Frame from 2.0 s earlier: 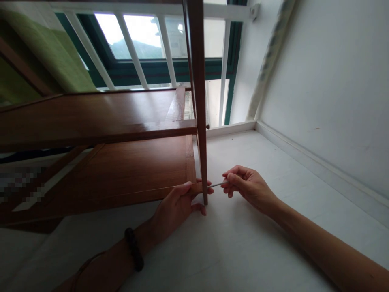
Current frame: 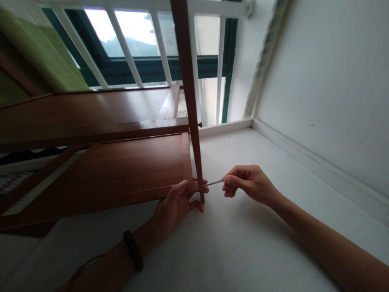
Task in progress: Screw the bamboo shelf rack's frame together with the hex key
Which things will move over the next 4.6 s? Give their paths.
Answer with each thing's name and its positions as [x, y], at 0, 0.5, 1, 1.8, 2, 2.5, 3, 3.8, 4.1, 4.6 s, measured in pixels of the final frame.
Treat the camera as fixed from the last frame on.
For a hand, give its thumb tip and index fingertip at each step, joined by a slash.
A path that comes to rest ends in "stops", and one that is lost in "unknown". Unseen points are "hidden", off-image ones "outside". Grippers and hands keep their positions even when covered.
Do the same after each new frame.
right hand: [227, 181]/[224, 183] [227, 180]/[224, 181] [231, 190]/[225, 185] [232, 195]/[223, 184] [227, 181]/[227, 189] [230, 185]/[225, 176] [224, 183]/[228, 199] [225, 176]/[223, 188] [229, 183]/[223, 175] [223, 180]/[223, 192]

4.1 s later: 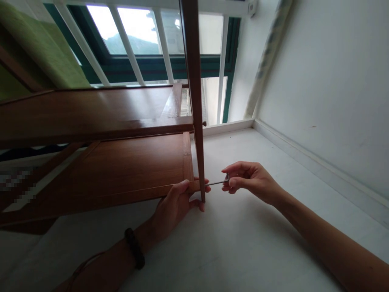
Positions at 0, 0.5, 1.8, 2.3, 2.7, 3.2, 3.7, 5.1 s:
metal hex key: [218, 182] [215, 184] [218, 183] [180, 256] [122, 254] [118, 243] [119, 245] hidden
small dark screw: hidden hidden outside outside hidden hidden hidden [209, 212]
left hand: [190, 181]/[207, 182] [190, 181]/[206, 183] [183, 183]/[198, 190] [115, 251]/[122, 253] outside outside outside [184, 223]/[188, 218]
right hand: [230, 183]/[224, 175] [224, 180]/[224, 191] [223, 187]/[218, 187] [181, 265]/[189, 260] [112, 256]/[124, 252] [107, 246]/[118, 245] [105, 256]/[115, 243] [214, 208]/[209, 207]

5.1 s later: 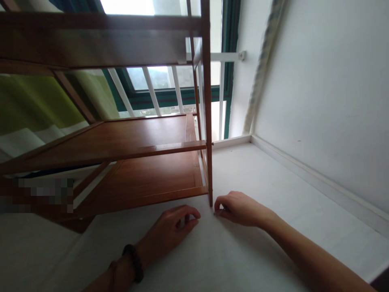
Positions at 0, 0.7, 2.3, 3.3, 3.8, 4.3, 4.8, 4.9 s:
metal hex key: hidden [184, 189] [217, 142] stops
small dark screw: [216, 213] [223, 190] stops
left hand: [196, 221]/[198, 219] [198, 189]/[200, 181] unknown
right hand: [220, 210]/[216, 210] [229, 178]/[229, 179] [229, 145]/[226, 152] [228, 145]/[225, 149] [227, 144]/[223, 157] [227, 146]/[224, 156] [226, 143]/[227, 156] [226, 144]/[227, 155]

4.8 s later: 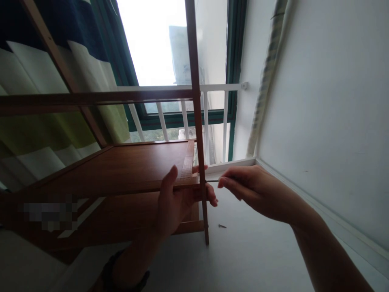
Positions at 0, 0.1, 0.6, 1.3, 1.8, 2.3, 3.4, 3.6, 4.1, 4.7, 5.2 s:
left hand: [177, 167]/[211, 169] [188, 172]/[211, 171] [193, 176]/[205, 183] stops
right hand: [222, 183]/[224, 194] [222, 183]/[225, 193] [231, 190]/[223, 188] [226, 180]/[220, 168] [226, 175]/[232, 193] [239, 181]/[225, 179] [232, 181]/[232, 199] [230, 180]/[230, 190] [239, 181]/[228, 179] [232, 175]/[229, 187] [233, 178]/[225, 177]

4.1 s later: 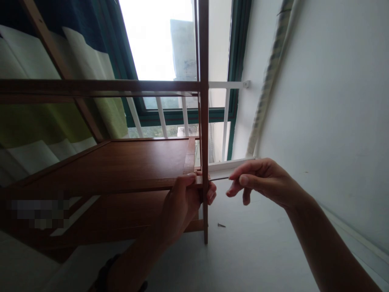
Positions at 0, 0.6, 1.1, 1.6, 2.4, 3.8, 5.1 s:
right hand: [243, 181]/[231, 179] [234, 175]/[231, 186] [237, 177]/[227, 177] [234, 170]/[229, 175] [232, 176]/[231, 181] [234, 178]/[231, 194] [236, 178]/[229, 175]

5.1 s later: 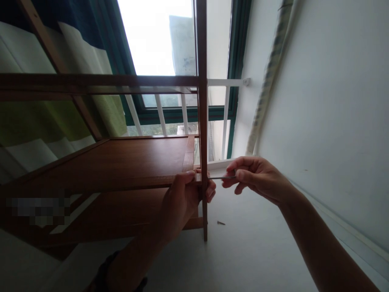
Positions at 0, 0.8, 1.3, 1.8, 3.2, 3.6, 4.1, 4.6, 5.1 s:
right hand: [236, 175]/[229, 172] [240, 174]/[232, 174] [233, 166]/[227, 165] [237, 180]/[231, 187] [231, 176]/[226, 194] [244, 191]/[226, 175] [235, 172]/[230, 169] [234, 175]/[236, 190] [245, 189]/[234, 174]

